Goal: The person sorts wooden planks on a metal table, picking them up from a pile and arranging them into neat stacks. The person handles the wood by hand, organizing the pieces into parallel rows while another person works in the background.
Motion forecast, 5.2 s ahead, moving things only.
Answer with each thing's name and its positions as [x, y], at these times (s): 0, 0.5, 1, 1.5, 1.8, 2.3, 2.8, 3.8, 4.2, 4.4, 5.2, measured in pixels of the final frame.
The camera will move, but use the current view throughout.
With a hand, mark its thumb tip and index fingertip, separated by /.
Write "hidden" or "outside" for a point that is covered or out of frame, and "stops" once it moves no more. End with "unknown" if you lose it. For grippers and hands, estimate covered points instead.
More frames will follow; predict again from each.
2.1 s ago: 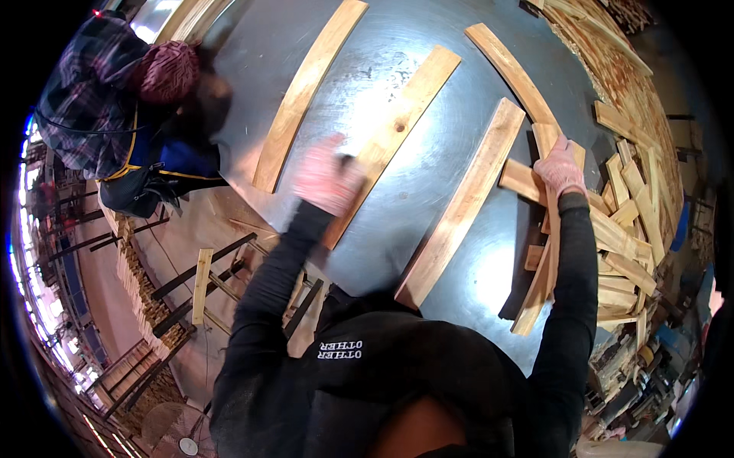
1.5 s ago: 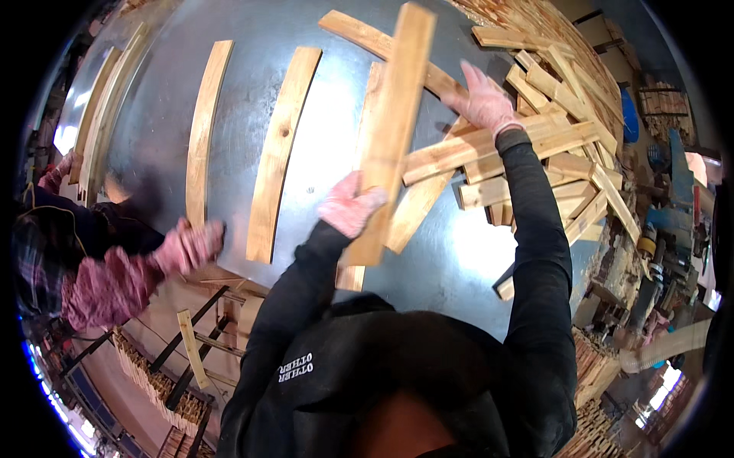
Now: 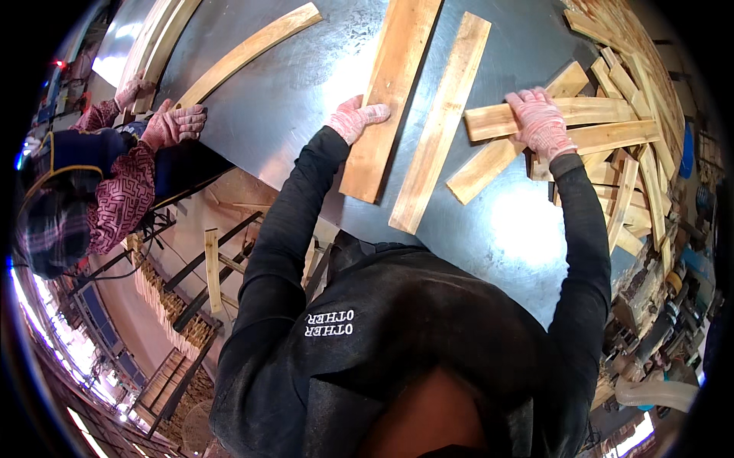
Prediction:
long pale wooden plank: [381, 106] [384, 119] [351, 77] [334, 84] [334, 84] [334, 84] [341, 75] [316, 84] [282, 79] [284, 60] hidden
wide tan wooden plank: [390, 97] [404, 112] [359, 82] [347, 90] [347, 90] [347, 90] [355, 77] [344, 75] [344, 75] [344, 75] hidden
light wooden plank: [442, 120] [436, 130] [368, 87] [359, 94] [359, 94] [359, 94] [365, 80] [357, 83] [357, 83] [357, 83] hidden
pale wooden plank: [550, 113] [452, 110] [380, 91] [371, 98] [371, 98] [371, 98] [374, 83] [369, 89] [369, 89] [369, 89] hidden
smooth wooden plank: [505, 147] [505, 147] [505, 147] [505, 147] [527, 117] [431, 96] [383, 84] [378, 92] [378, 92] [378, 92] hidden
yellowish wooden plank: [596, 137] [596, 137] [596, 137] [600, 142] [557, 160] [449, 105] [392, 87] [388, 95] [388, 95] [388, 95] hidden
long yellow wooden plank: hidden hidden hidden hidden hidden [590, 90] [590, 90] [590, 90] [582, 84] [580, 105] [541, 142]
left hand: [386, 111]/[378, 100] [390, 124]/[391, 116] [352, 142]/[310, 103] [456, 180]/[450, 127] [463, 179]/[469, 139] [407, 190]/[395, 166] [356, 176]/[312, 131] [297, 226]/[277, 213] [249, 174]/[230, 170] [282, 195]/[269, 179] [513, 206]/[507, 179]
right hand: [511, 130]/[508, 95] [401, 154]/[440, 121] [361, 145]/[373, 123] [555, 141]/[585, 149] [528, 210]/[531, 177] [417, 175]/[436, 148] [407, 137]/[405, 114] outside [569, 88]/[573, 60] [571, 112]/[569, 80] [604, 195]/[616, 178]

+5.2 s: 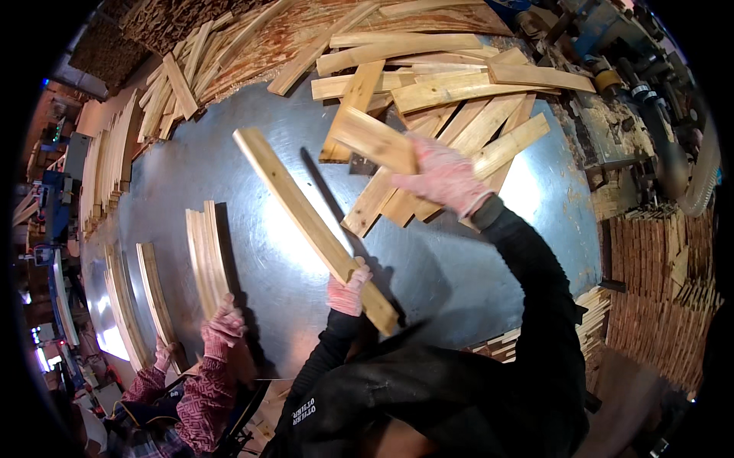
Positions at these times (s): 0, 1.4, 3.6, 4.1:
long yellow wooden plank: [312, 223] [255, 285] hidden hidden
tan wooden plank: [396, 155] [159, 249] [223, 315] [223, 315]
pair of tan wooden planks: hidden hidden [300, 271] [304, 249]
pale knotted plank: hidden hidden [421, 317] [330, 248]
left hand: [365, 271]/[351, 254] [217, 303]/[203, 289] [335, 348]/[339, 335] [331, 318]/[335, 304]
right hand: [396, 181]/[408, 143] [468, 243]/[441, 199] [403, 270]/[377, 260] [314, 232]/[324, 225]

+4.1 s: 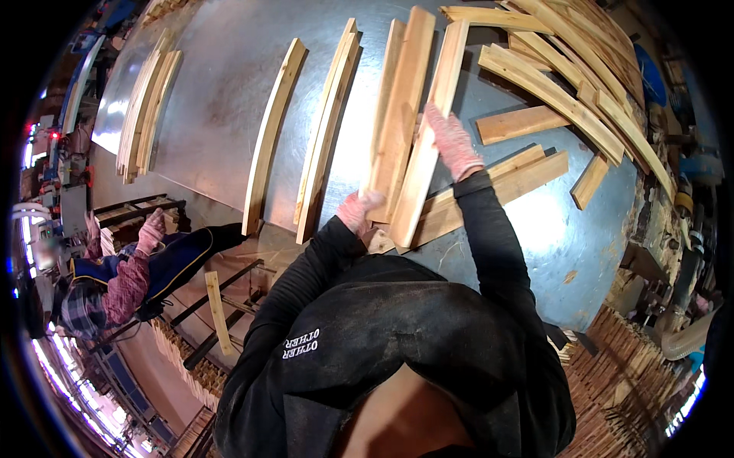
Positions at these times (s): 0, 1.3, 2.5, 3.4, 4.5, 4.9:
pair of tan wooden planks: [392, 120] [273, 46] [293, 51] [293, 51] [293, 51] [295, 38]
pale knotted plank: [431, 132] [417, 121] [365, 123] [340, 113] stops
broad wooden plank: [470, 189] [470, 189] [461, 191] [381, 111] [317, 61] [305, 37]
broad pale plank: [499, 192] [499, 192] [477, 200] [429, 140] [379, 129] [379, 129]
left hand: [387, 193]/[389, 186] [271, 123]/[264, 116] [357, 146]/[352, 140] [382, 164]/[375, 155] [300, 100]/[291, 91] [276, 82]/[258, 77]
right hand: [433, 107]/[436, 111] [424, 130]/[435, 131] [476, 224]/[468, 175] [440, 99]/[414, 109] [383, 60]/[400, 46] [407, 113]/[426, 103]

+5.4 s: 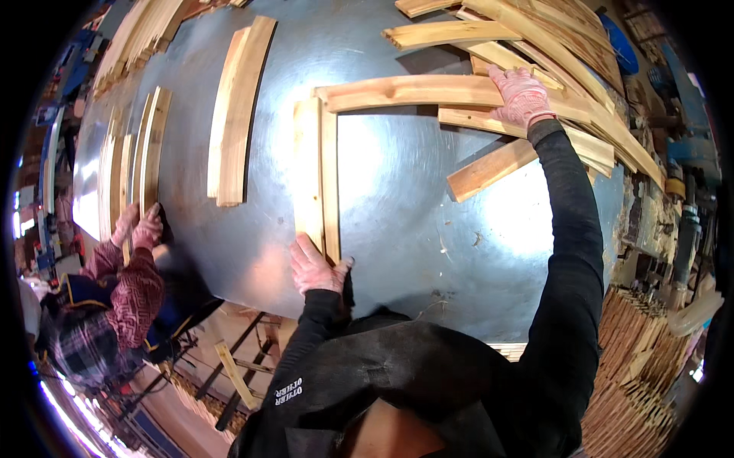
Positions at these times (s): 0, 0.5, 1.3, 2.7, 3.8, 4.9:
pale knotted plank: [307, 177] [314, 206] [311, 201] [287, 187] [255, 195] hidden
broad pale plank: [329, 177] [322, 194] [317, 187] [317, 172] [287, 183] hidden
long tan plank: [453, 90] [331, 191] [320, 177] [313, 179] [283, 184] hidden
orange-tinted wooden plank: hidden hidden [502, 214] [436, 190] [275, 110] [275, 110]
left hand: [343, 258]/[299, 231] [339, 226]/[330, 211] [325, 221]/[318, 210] [326, 228]/[282, 188] [290, 238]/[296, 230] [413, 146]/[412, 114]
right hand: [492, 110]/[495, 71] [340, 200]/[350, 175] [499, 144]/[505, 107] [416, 187]/[452, 170] [281, 190]/[297, 178] [534, 159]/[538, 151]

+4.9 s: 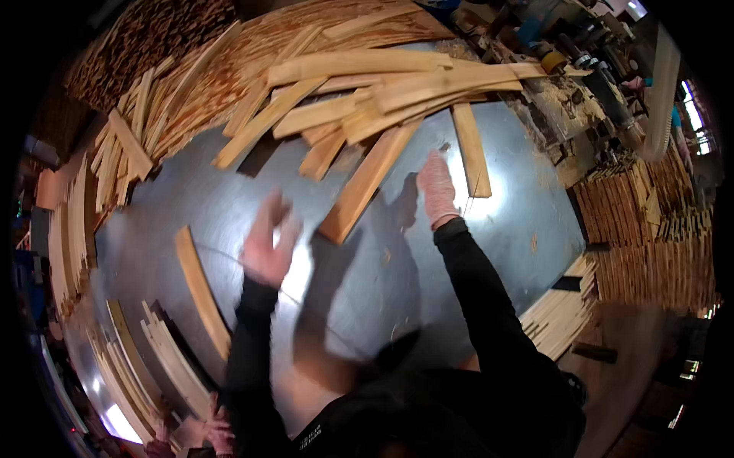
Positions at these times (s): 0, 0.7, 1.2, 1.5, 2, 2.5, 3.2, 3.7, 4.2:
bunch of wooden planks: [390, 103] [403, 164] [404, 221] [370, 269] [369, 282] [330, 296] [307, 304] [297, 313] [257, 333]
golden wooden plank: hidden hidden [390, 252] [356, 312] [282, 369] [259, 385] [230, 371] [179, 367] hidden
left hand: [304, 266]/[286, 241] [395, 154]/[361, 134] [376, 295]/[359, 283] [365, 345]/[351, 342] [320, 393]/[322, 388] [304, 393]/[316, 371] [257, 387]/[259, 381] [304, 367]/[271, 351] [306, 384]/[308, 363]
right hand: [421, 172]/[420, 161] [420, 138]/[419, 128] [409, 237]/[396, 213] [365, 261]/[386, 231] [362, 331]/[395, 276] [341, 331]/[343, 297] [335, 337]/[323, 291] [305, 337]/[300, 300] [289, 346]/[282, 319]

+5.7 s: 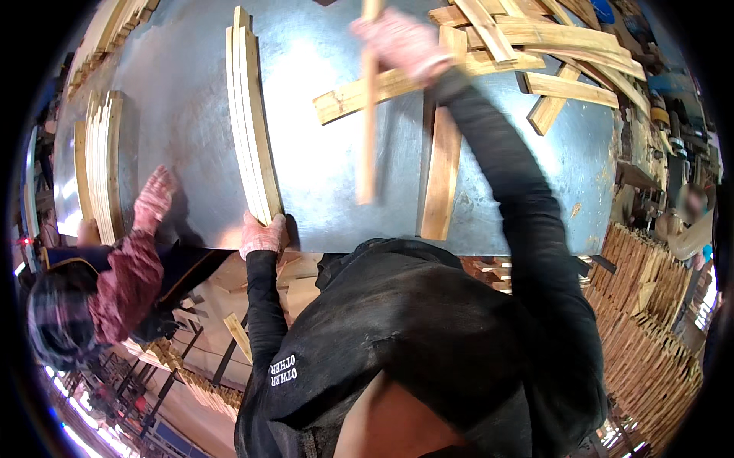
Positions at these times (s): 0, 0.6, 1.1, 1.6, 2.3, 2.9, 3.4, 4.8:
reddish wooden plank: [444, 143] [449, 126] [274, 98] [202, 51] [202, 51] [202, 51] hidden hidden
yellow knotted plank: [419, 78] [419, 78] [421, 82] [375, 102] [177, 137] [199, 125] hidden hidden
golden knotted plank: hidden hidden hidden hidden outside [431, 74] [335, 94] [284, 90]
red-streaked wooden plank: hidden hidden hidden hidden outside [483, 52] [475, 51] [302, 78]
pale pinkish plank: hidden hidden hidden hidden [335, 5] [434, 113] [429, 105] [293, 85]
left hand: [279, 216]/[253, 209] [340, 228]/[303, 194] [288, 168]/[283, 161] [291, 132]/[247, 96] [206, 212]/[194, 217] [410, 77]/[428, 87] [357, 189]/[344, 144] [326, 174]/[278, 156]
right hand: [351, 51]/[360, 43] [438, 103]/[433, 89] [437, 93]/[431, 47] [381, 124]/[370, 88] [414, 51]/[422, 23] [461, 163]/[447, 151] [447, 172]/[434, 150] [436, 10]/outside

